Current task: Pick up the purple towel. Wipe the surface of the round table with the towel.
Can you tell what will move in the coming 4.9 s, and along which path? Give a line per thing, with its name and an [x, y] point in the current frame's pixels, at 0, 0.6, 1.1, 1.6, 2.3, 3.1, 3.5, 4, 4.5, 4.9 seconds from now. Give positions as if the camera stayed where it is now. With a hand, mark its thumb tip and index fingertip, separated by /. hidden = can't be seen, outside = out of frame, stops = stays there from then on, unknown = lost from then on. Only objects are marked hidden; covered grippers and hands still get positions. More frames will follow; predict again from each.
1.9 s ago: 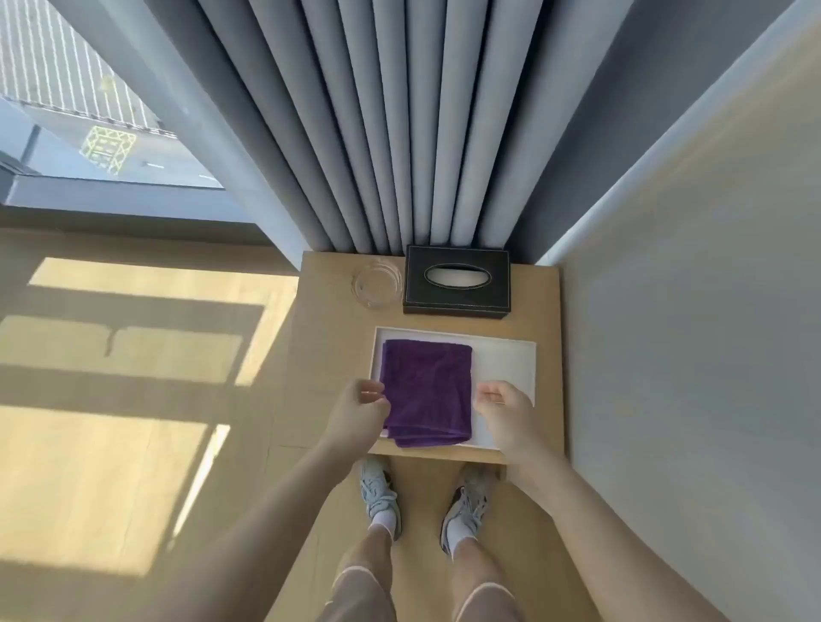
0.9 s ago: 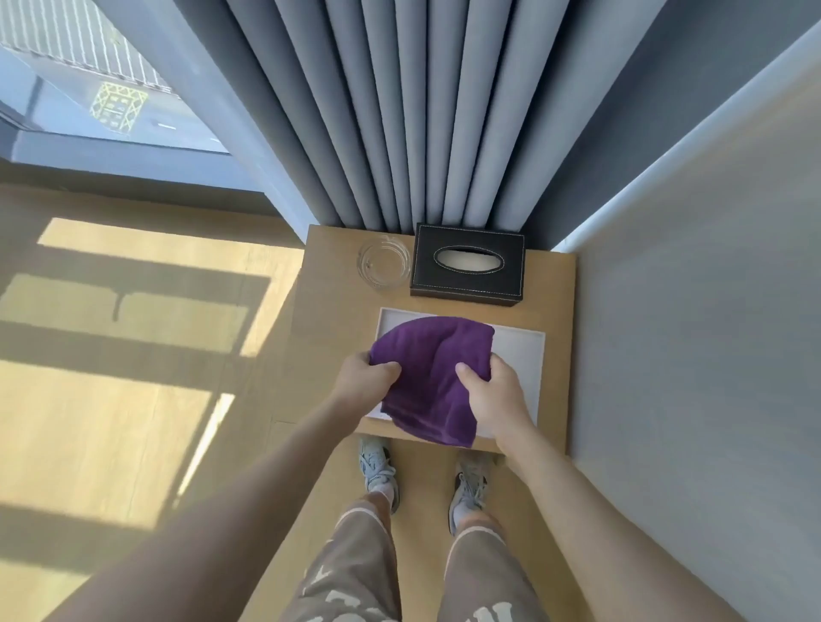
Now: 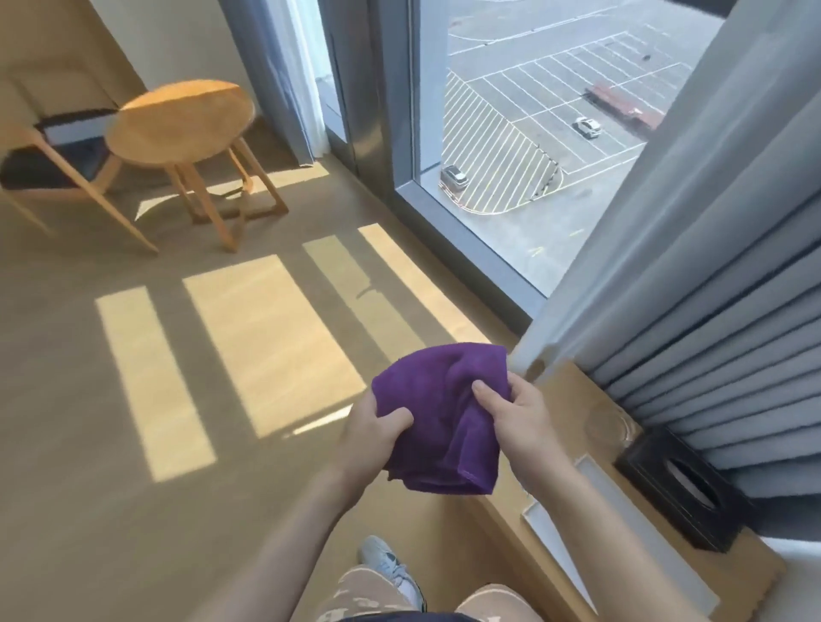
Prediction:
purple towel: [445, 417] [286, 281] [235, 170] [149, 95] [147, 35] outside [154, 23] [203, 70] [215, 100] [225, 101]
left hand: [407, 420]/[416, 409] [245, 272]/[255, 266] [201, 175]/[201, 163] [115, 91]/[118, 82] [124, 36]/[127, 31] outside [139, 19]/[148, 19] [174, 70]/[169, 74] [197, 108]/[188, 102] [199, 110]/[204, 106]
right hand: [477, 383]/[466, 381] [313, 244]/[304, 245] [249, 136]/[243, 141] [168, 70]/[156, 65] [158, 14]/[157, 19] outside [171, 22]/[168, 18] [211, 65]/[214, 68] [218, 100]/[230, 97] [212, 101]/[217, 98]

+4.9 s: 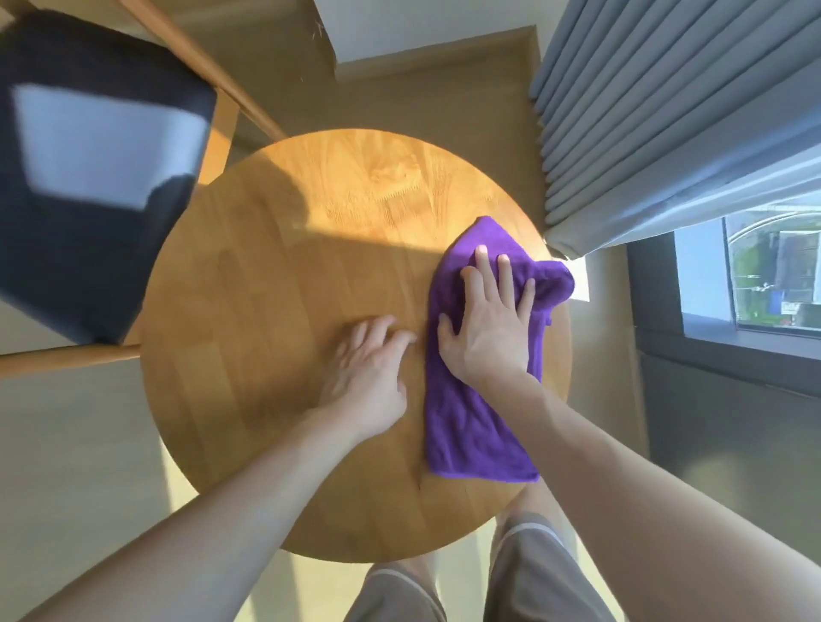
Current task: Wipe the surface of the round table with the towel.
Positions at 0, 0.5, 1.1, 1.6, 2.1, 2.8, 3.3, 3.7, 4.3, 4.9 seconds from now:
purple towel: [485, 359] [509, 345] [497, 353] [508, 344] [526, 344] [503, 331] [479, 326] [488, 314] [473, 301] [452, 286]
left hand: [396, 377]/[416, 331] [415, 389]/[429, 270] [411, 390]/[427, 269] [414, 389]/[429, 268] [414, 392]/[428, 268] [414, 390]/[430, 272] [411, 379]/[412, 261] [382, 350]/[376, 290] [348, 317]/[323, 275] [347, 319]/[323, 275]
right hand: [446, 319]/[462, 283] [471, 306]/[494, 257] [471, 300]/[497, 266] [470, 302]/[483, 257] [482, 324]/[475, 279] [468, 285]/[486, 240] [452, 274]/[469, 218] [465, 268]/[449, 213] [438, 262]/[439, 206] [413, 252]/[417, 193]

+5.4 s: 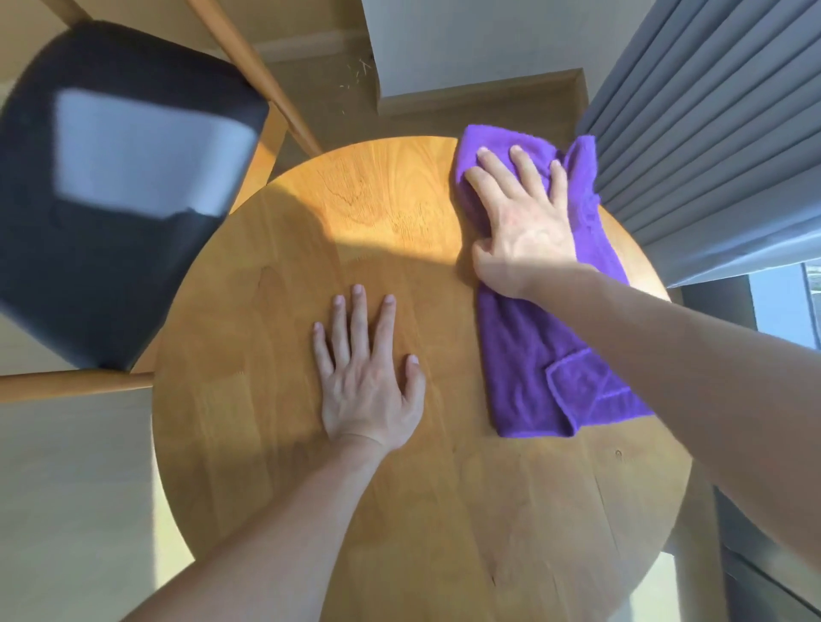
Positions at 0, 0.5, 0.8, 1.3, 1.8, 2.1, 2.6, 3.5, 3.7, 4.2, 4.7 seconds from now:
purple towel: [541, 292] [556, 293] [512, 332] [515, 307] [520, 296] [524, 365] [439, 320] [490, 283] [436, 328] [432, 304] [422, 268]
left hand: [405, 358]/[381, 298] [404, 358]/[382, 300] [404, 363]/[381, 303] [404, 363]/[382, 299] [402, 362]/[380, 298] [367, 345]/[359, 293] [331, 346]/[314, 291] stops
right hand: [489, 249]/[473, 178] [513, 251]/[491, 188] [447, 319]/[403, 271] [447, 283]/[436, 208] [461, 258]/[468, 187] [464, 358]/[424, 293] [375, 296]/[366, 226] [438, 244]/[435, 171] [366, 293]/[369, 232] [381, 275]/[385, 205] [370, 229]/[361, 174]

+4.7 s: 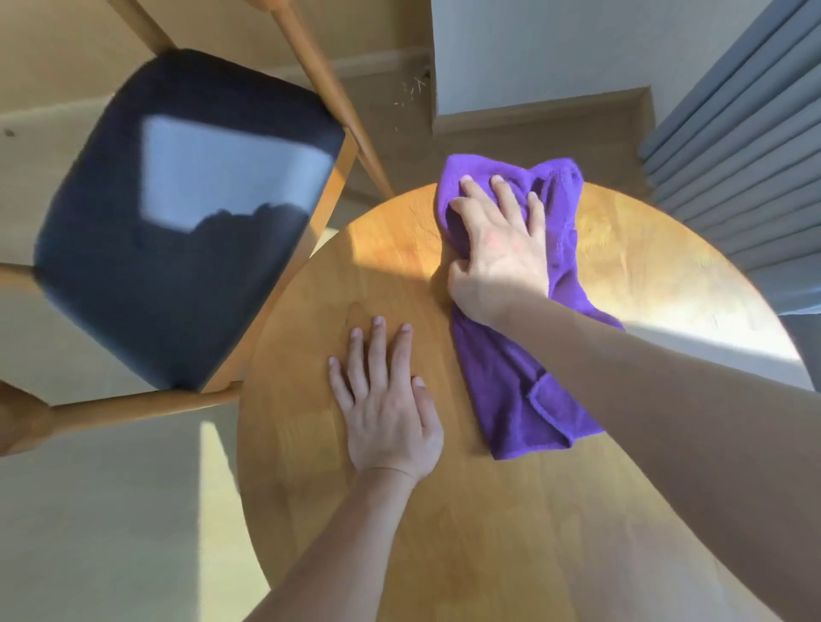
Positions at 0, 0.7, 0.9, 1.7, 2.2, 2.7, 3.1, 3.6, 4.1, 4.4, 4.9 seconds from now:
purple towel: [516, 310] [507, 324] [556, 394] [513, 326] [538, 376] [504, 365] [437, 316] [426, 312] [435, 311] [506, 364] [439, 375]
left hand: [413, 381]/[400, 327] [414, 383]/[403, 330] [414, 383]/[402, 330] [424, 385]/[404, 330] [395, 384]/[346, 346] [376, 379]/[342, 346] [378, 384]/[342, 344] [378, 384]/[343, 343] [366, 392]/[324, 365] [373, 459]/[322, 432] [379, 479]/[326, 446]
right hand: [465, 270]/[454, 211] [467, 307]/[423, 263] [515, 393]/[459, 358] [460, 297]/[425, 235] [487, 357]/[432, 312] [459, 393]/[401, 365] [381, 313]/[333, 284] [366, 295]/[319, 267] [371, 290]/[318, 267] [460, 397]/[396, 374] [390, 416]/[323, 395]

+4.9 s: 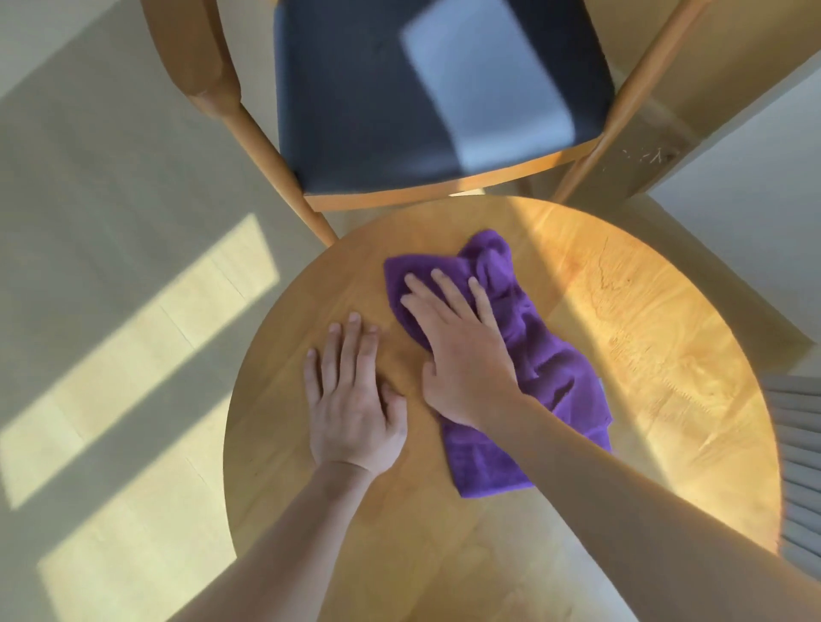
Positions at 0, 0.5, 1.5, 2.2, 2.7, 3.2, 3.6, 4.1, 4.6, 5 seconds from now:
purple towel: [500, 372] [484, 321] [502, 403] [477, 337] [524, 457] [461, 361] [461, 358] [481, 383] [484, 381] [446, 361]
left hand: [381, 389]/[369, 330] [381, 388]/[369, 328] [380, 388]/[370, 328] [371, 385]/[355, 329] [369, 382]/[357, 328] [357, 380]/[328, 333] [347, 383]/[311, 344] stops
right hand: [435, 359]/[408, 296] [434, 268]/[427, 209] [452, 366]/[411, 314] [419, 292]/[403, 213] [481, 460]/[427, 384] [404, 332]/[355, 275] [391, 329]/[337, 281] [420, 373]/[359, 330] [443, 394]/[375, 360] [391, 366]/[336, 326]

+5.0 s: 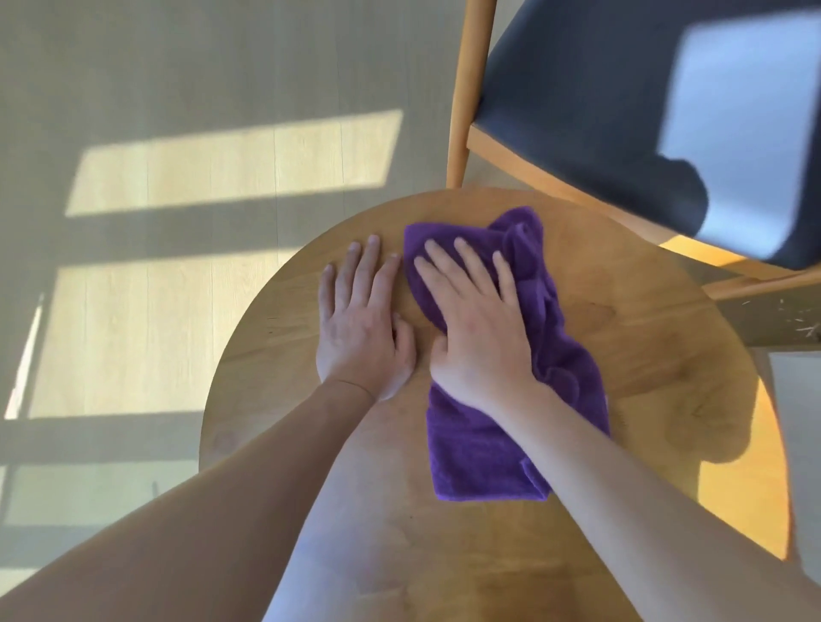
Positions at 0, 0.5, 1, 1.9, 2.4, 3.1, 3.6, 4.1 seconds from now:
purple towel: [498, 362] [505, 334] [499, 336] [458, 357] [446, 346] [439, 377] [441, 360] [426, 353]
left hand: [396, 314]/[391, 254] [396, 313]/[391, 256] [398, 316]/[390, 256] [322, 356]/[314, 303] [316, 360]/[311, 298] stops
right hand: [446, 328]/[425, 258] [458, 280]/[437, 209] [450, 286]/[435, 199] [395, 333]/[364, 260] [381, 298]/[363, 225] [387, 370]/[358, 299] [386, 344]/[355, 268] [368, 324]/[333, 252]

